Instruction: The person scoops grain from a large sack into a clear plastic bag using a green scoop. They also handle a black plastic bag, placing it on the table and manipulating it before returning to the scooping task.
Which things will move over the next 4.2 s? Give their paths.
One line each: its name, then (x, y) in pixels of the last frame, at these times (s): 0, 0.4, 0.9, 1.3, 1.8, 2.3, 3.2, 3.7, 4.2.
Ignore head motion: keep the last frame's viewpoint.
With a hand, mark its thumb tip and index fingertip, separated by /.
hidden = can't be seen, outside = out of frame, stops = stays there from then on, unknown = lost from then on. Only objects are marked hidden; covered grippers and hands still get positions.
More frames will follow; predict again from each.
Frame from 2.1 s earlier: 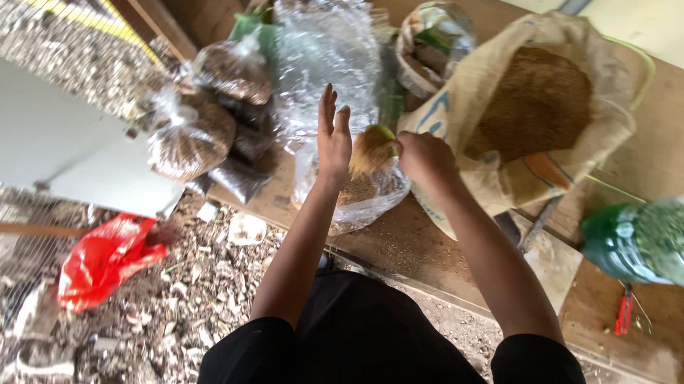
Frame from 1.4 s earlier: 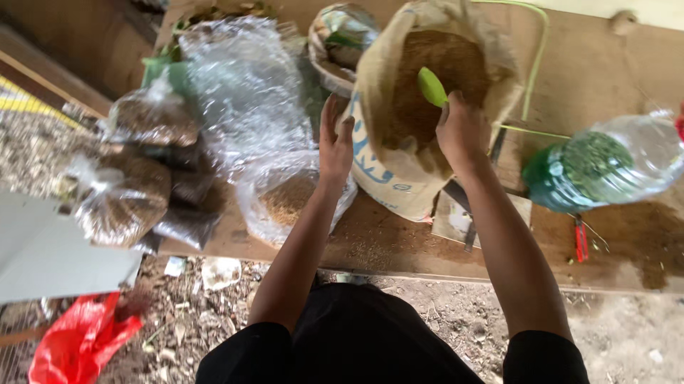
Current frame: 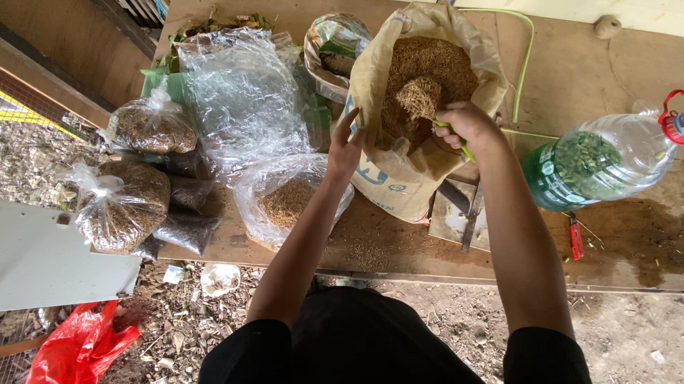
green plastic scoop: (430, 110) (357, 127) (295, 162) (404, 93) hidden hidden (423, 116) (332, 173) (408, 105)
left hand: (363, 128)/(357, 110) (306, 137)/(298, 121) (251, 171)/(247, 163) (332, 137)/(324, 121) (399, 152)/(379, 108) (398, 161)/(367, 113) (369, 162)/(348, 132) (291, 174)/(268, 159) (356, 154)/(338, 131)
right hand: (437, 117)/(439, 111) (370, 133)/(368, 138) (311, 168)/(314, 160) (415, 112)/(422, 114) (430, 129)/(432, 135) (413, 143)/(408, 150) (431, 120)/(433, 124) (346, 182)/(349, 172) (417, 133)/(425, 117)

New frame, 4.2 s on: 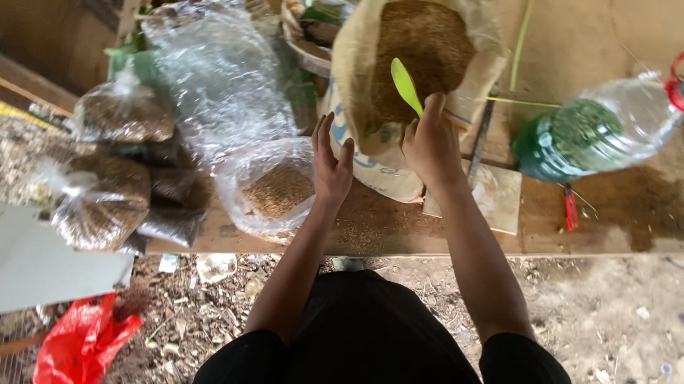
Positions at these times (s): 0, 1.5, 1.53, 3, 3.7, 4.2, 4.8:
green plastic scoop: (407, 89) hidden hidden (333, 100) hidden hidden (423, 92)
left hand: (349, 142)/(330, 115) (393, 137)/(357, 94) (392, 137)/(358, 93) (279, 148)/(248, 128) (395, 126)/(357, 87) (380, 124)/(353, 88) (374, 119)/(344, 80)
right hand: (416, 120)/(426, 103) (416, 128)/(409, 127) (417, 127)/(409, 125) (355, 118)/(357, 111) (418, 119)/(418, 122) (403, 107)/(400, 103) (439, 109)/(433, 105)

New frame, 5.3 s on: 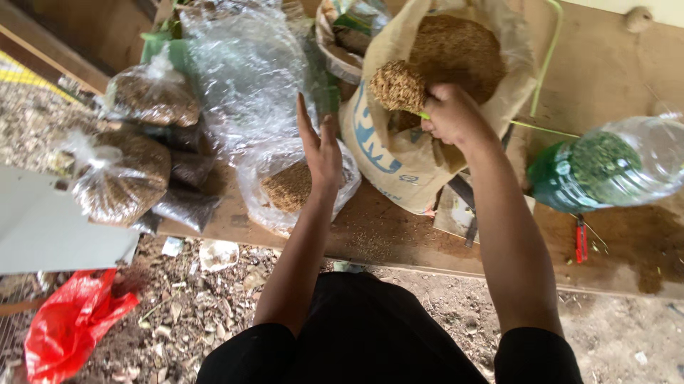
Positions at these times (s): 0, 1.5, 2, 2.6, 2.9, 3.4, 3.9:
green plastic scoop: (409, 99) (441, 125) (446, 120) (456, 111) (461, 106) (454, 98) (334, 150)
left hand: (328, 117)/(299, 93) (431, 143)/(409, 111) (434, 139)/(397, 116) (431, 145)/(390, 109) (419, 137)/(379, 105) (387, 127)/(355, 101) (272, 134)/(254, 116)
right hand: (420, 100)/(414, 104) (454, 133)/(456, 137) (446, 134)/(441, 138) (447, 124)/(440, 130) (475, 117)/(471, 117) (471, 109)/(465, 102) (356, 156)/(358, 158)

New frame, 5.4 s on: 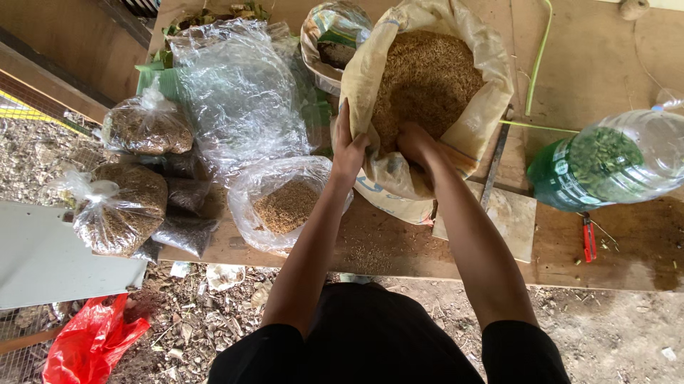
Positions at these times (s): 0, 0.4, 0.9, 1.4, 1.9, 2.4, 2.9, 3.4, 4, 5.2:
green plastic scoop: hidden (409, 122) (426, 120) (314, 165) (417, 104) hidden hidden hidden hidden (336, 113)
left hand: (363, 139)/(349, 98) (358, 127)/(342, 99) (338, 141)/(320, 111) (262, 153)/(245, 130) (364, 158)/(330, 130) (394, 165)/(389, 154) (395, 166)/(377, 149) (393, 164)/(359, 144) (383, 170)/(351, 142) (280, 164)/(268, 148)
right hand: (400, 142)/(392, 139) (435, 136)/(427, 131) (441, 130)/(444, 123) (339, 172)/(336, 164) (433, 119)/(436, 118) (426, 157)/(430, 157) (415, 160)/(422, 170) (407, 155)/(410, 167) (410, 142)/(404, 140) (359, 138)/(362, 128)

